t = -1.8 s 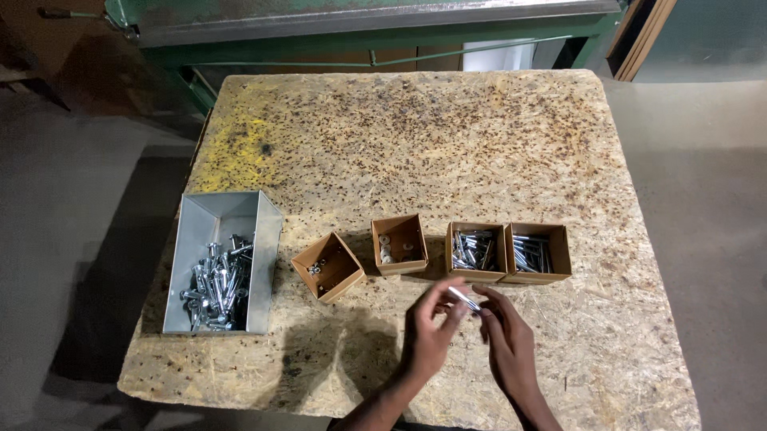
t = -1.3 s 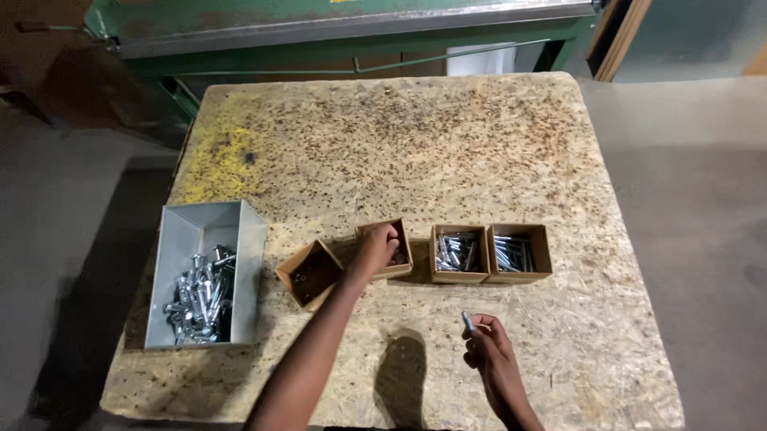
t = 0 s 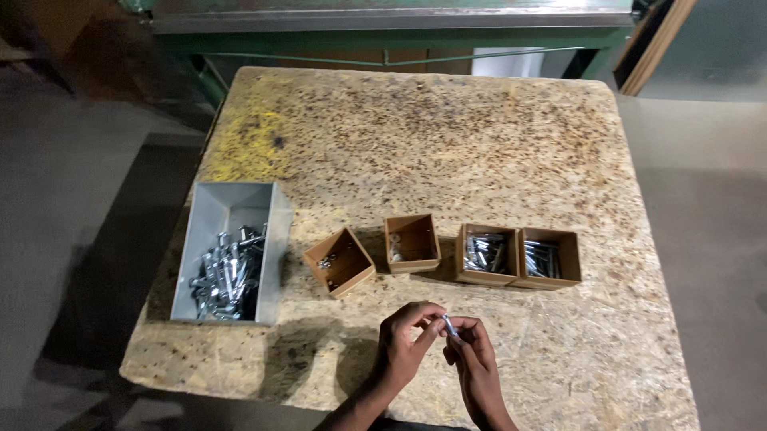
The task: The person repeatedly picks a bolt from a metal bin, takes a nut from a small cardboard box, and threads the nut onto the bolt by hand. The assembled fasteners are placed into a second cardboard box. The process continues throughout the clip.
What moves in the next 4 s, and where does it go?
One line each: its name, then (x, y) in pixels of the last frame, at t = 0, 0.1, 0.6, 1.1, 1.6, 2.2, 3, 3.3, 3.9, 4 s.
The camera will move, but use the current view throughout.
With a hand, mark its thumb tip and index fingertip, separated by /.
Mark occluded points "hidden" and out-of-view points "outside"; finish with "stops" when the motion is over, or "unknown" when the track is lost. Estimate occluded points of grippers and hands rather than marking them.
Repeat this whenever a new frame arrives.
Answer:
silver sleeve anchor bolt: (452, 329) (445, 329) (403, 335) (378, 339) (387, 342) (398, 344) (377, 335) (347, 342) (328, 346) (327, 347)
left hand: (440, 321)/(444, 313) (430, 321)/(436, 312) (382, 327)/(382, 321) (353, 330)/(353, 327) (342, 263)/(351, 261) (340, 272)/(352, 267) (344, 290)/(348, 281) (329, 338)/(330, 331) (314, 341)/(313, 335) (312, 343)/(310, 336)
right hand: (453, 336)/(449, 326) (446, 336)/(443, 324) (403, 344)/(401, 326) (377, 348)/(377, 328) (389, 352)/(391, 339) (396, 362)/(399, 343) (376, 340)/(378, 335) (345, 344)/(345, 341) (331, 351)/(334, 342) (331, 352)/(335, 342)

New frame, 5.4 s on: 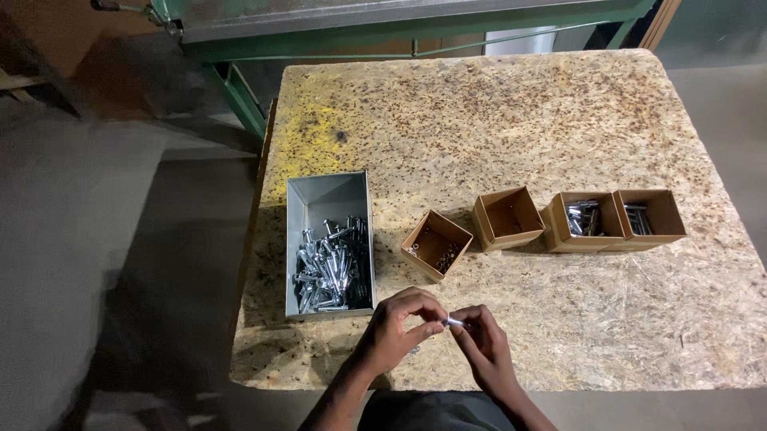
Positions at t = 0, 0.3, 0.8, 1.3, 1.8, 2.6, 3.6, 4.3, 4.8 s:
silver sleeve anchor bolt: (455, 322) (453, 320) (447, 319) (429, 325) (314, 253) hidden hidden hidden hidden
silver sleeve anchor bolt: hidden hidden hidden hidden hidden hidden (633, 217) (621, 252) (564, 311)
left hand: (445, 325)/(444, 318) (441, 330)/(446, 313) (430, 312)/(433, 305) (422, 326)/(420, 316) (317, 257)/(322, 250) (536, 245)/(545, 240) (551, 222)/(555, 225) (588, 252)/(585, 248) (562, 264)/(571, 267)
right hand: (455, 327)/(453, 321) (454, 325)/(451, 318) (444, 323)/(442, 317) (428, 331)/(425, 310) (493, 313)/(489, 296) (609, 225)/(607, 217) (636, 222)/(630, 219) (630, 259)/(623, 253) (585, 315)/(565, 308)

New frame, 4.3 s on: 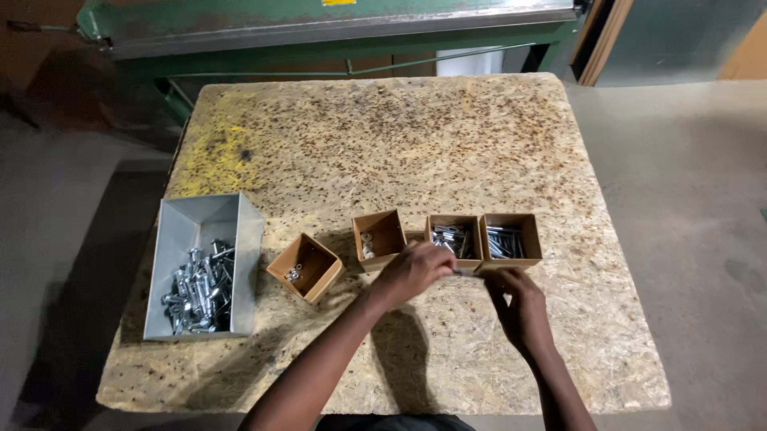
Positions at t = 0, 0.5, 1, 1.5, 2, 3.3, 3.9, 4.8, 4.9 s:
silver sleeve anchor bolt: (477, 274) (442, 330) (440, 354) (442, 345) (442, 339) (393, 333) (388, 339) (349, 367) (345, 374)
left hand: (450, 273)/(448, 270) (431, 284)/(438, 288) (383, 235)/(382, 242) (381, 234)/(377, 243) (383, 225)/(383, 238) (307, 268)/(310, 275) (333, 270)/(334, 269) (316, 267)/(317, 264) (306, 271)/(311, 267)
right hand: (484, 281)/(479, 275) (459, 334)/(445, 328) (460, 354)/(444, 350) (461, 347)/(446, 341) (458, 348)/(447, 337) (397, 340)/(391, 331) (392, 348)/(388, 335) (360, 367)/(349, 363) (354, 372)/(344, 368)

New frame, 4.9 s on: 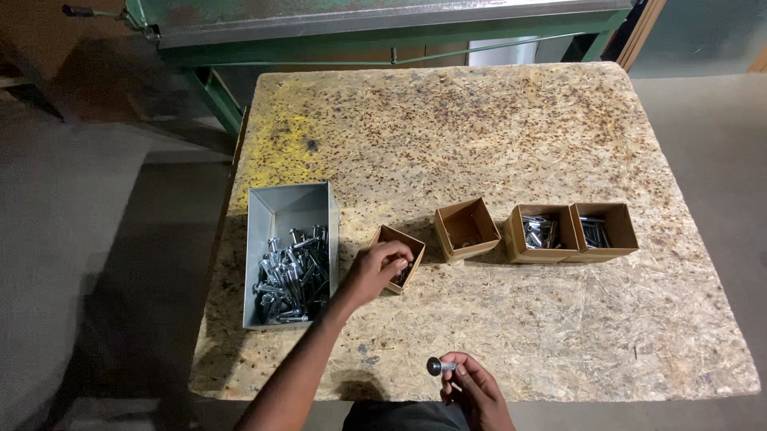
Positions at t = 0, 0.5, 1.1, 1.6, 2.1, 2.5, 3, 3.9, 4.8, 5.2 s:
silver sleeve anchor bolt: (446, 366) (436, 317) (408, 283) (397, 275) (386, 276) (379, 283) (367, 292) (323, 273) hidden hidden
left hand: (403, 265)/(409, 261) (411, 313)/(408, 300) (393, 285)/(389, 275) (374, 269)/(383, 259) (365, 273)/(378, 265) (358, 284)/(363, 277) (357, 299)/(360, 277) (329, 270)/(332, 259) (515, 220)/(513, 218) (518, 228)/(520, 226)
right hand: (457, 365)/(443, 361) (450, 327)/(437, 315) (426, 289)/(414, 278) (413, 282)/(401, 271) (405, 282)/(391, 274) (396, 284)/(381, 280) (381, 297)/(359, 303) (580, 240)/(565, 232) (561, 248)/(562, 242) (602, 229)/(598, 205)

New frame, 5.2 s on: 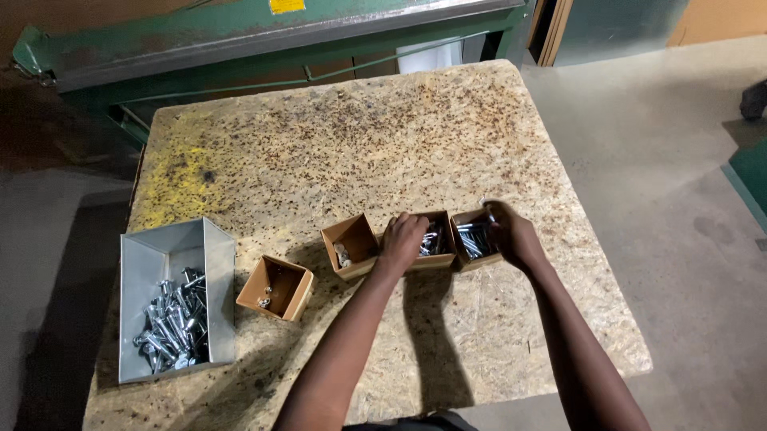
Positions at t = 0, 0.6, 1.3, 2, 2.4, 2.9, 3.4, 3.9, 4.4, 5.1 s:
silver sleeve anchor bolt: (493, 219) (462, 229) (408, 261) (416, 271) (406, 270) (377, 269) (360, 275) (352, 290) (345, 297) (316, 305)
left hand: (422, 233)/(424, 230) (405, 252)/(414, 246) (380, 245)/(378, 233) (348, 252)/(348, 255) (354, 239)/(352, 238) (360, 259)/(356, 260) (309, 257)/(306, 257) (295, 298)/(300, 294) (305, 290)/(298, 290) (289, 301)/(291, 291)
right hand: (488, 226)/(483, 204) (452, 234)/(479, 205) (419, 276)/(410, 269) (422, 286)/(413, 283) (415, 285)/(405, 283) (388, 283)/(377, 280) (372, 289)/(362, 286) (361, 302)/(352, 296) (352, 309)/(345, 303) (330, 315)/(326, 303)

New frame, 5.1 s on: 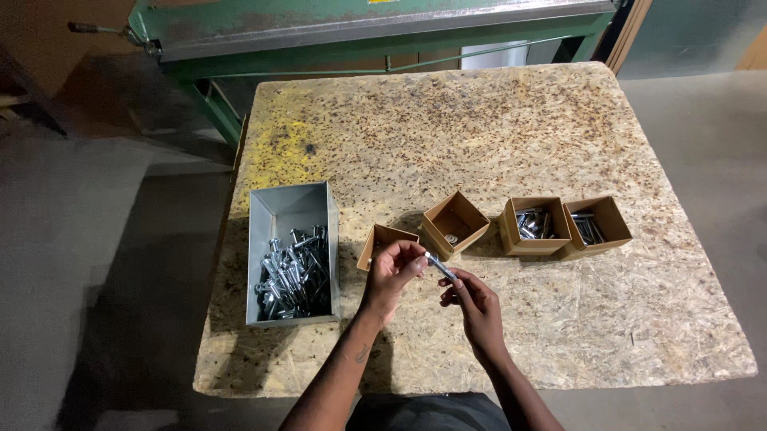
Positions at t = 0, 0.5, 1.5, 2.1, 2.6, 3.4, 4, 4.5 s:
silver sleeve anchor bolt: (443, 269) (436, 269) (427, 272) (416, 276) (406, 288) (406, 287) (394, 286) (389, 296)
left hand: (426, 261)/(423, 253) (417, 265)/(412, 257) (404, 271)/(405, 259) (394, 277)/(395, 264) (385, 282)/(393, 272) (374, 270)/(395, 258) (374, 277)/(386, 266) (355, 279)/(376, 268)
right hand: (454, 281)/(445, 271) (452, 283)/(447, 268) (453, 272)/(448, 286) (432, 286)/(434, 276) (425, 289)/(416, 314) (413, 290)/(411, 310) (408, 292)/(405, 310) (398, 296)/(398, 316)

